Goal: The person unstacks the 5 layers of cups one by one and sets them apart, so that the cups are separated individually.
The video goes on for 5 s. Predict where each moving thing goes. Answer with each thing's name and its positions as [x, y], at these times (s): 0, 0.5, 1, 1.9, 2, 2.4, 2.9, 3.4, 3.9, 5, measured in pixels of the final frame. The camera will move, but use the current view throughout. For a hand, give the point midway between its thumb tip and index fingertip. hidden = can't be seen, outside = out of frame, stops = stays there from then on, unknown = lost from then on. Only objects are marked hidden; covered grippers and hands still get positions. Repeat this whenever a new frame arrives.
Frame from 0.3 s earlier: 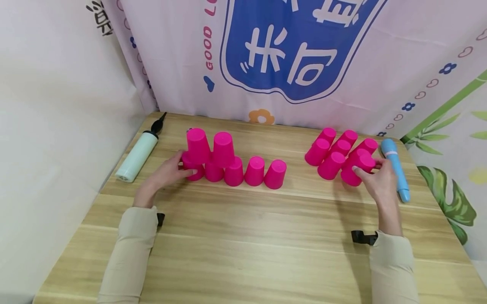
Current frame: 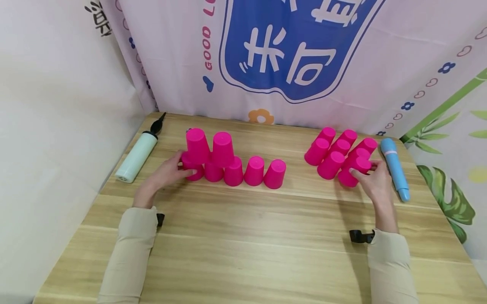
pink plastic cup: [223, 149] [223, 149] [223, 149] [223, 149] [223, 149] [223, 149] [222, 148] [246, 146] [326, 145] [373, 176]
right hand: [354, 164] [352, 165] [351, 166] [300, 144] [276, 142] [218, 140] [215, 143] [240, 140] [323, 139] [371, 172]

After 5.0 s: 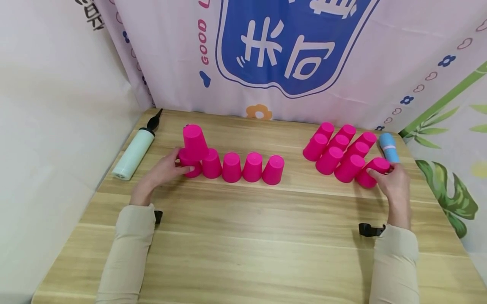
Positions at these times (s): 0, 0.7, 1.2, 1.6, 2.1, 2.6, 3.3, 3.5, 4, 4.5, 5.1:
pink plastic cup: [196, 142] [196, 142] [196, 142] [196, 142] [195, 142] [202, 141] [323, 141] [323, 153] [315, 163] stops
right hand: [370, 168] [383, 157] [276, 153] [199, 137] [185, 137] [194, 136] [319, 137] [320, 147] [312, 157] [310, 160] [294, 152]

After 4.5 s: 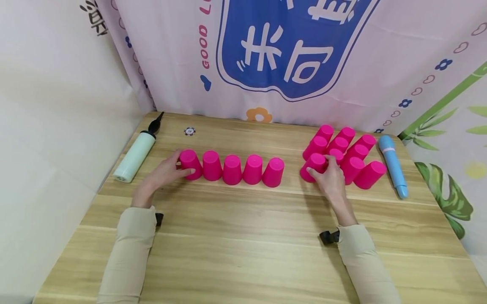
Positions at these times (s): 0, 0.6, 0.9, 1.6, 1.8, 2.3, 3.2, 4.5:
pink plastic cup: [273, 172] [273, 172] [272, 175] [301, 170] [328, 172] [332, 180] [333, 180] [337, 181]
right hand: [310, 162] [293, 154] [263, 164] [294, 166] [320, 167] [328, 174] [329, 174] [247, 164]

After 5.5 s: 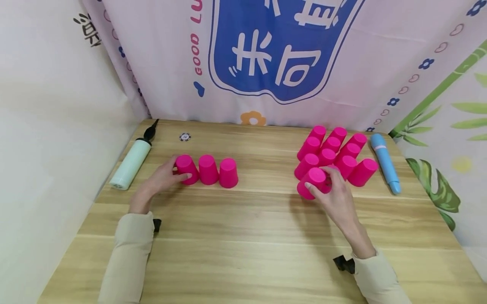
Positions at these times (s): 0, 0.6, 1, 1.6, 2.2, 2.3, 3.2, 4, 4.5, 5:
pink plastic cup: [311, 183] [343, 192] [348, 190] [350, 189] stops
pink plastic cup: [228, 173] [228, 173] [228, 173] [228, 173] [228, 174] [227, 174] [296, 186] [306, 189] [308, 186] [309, 185]
right hand: [308, 176] [340, 184] [345, 182] [320, 168] [222, 169] [219, 168] [290, 178] [304, 181] [305, 179] [289, 169]

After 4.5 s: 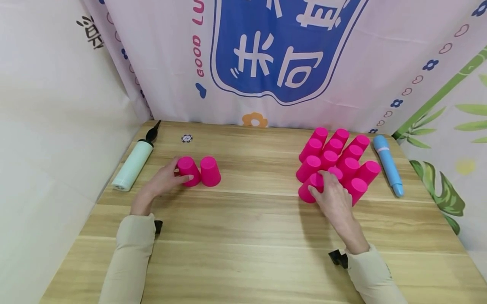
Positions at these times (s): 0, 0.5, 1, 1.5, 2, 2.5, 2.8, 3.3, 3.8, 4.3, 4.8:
pink plastic cup: [211, 171] [211, 171] [211, 171] [211, 173] [233, 180] [284, 199] [309, 204] [328, 201] stops
right hand: [307, 181] [290, 171] [217, 168] [203, 169] [223, 177] [277, 193] [303, 199] [323, 196] stops

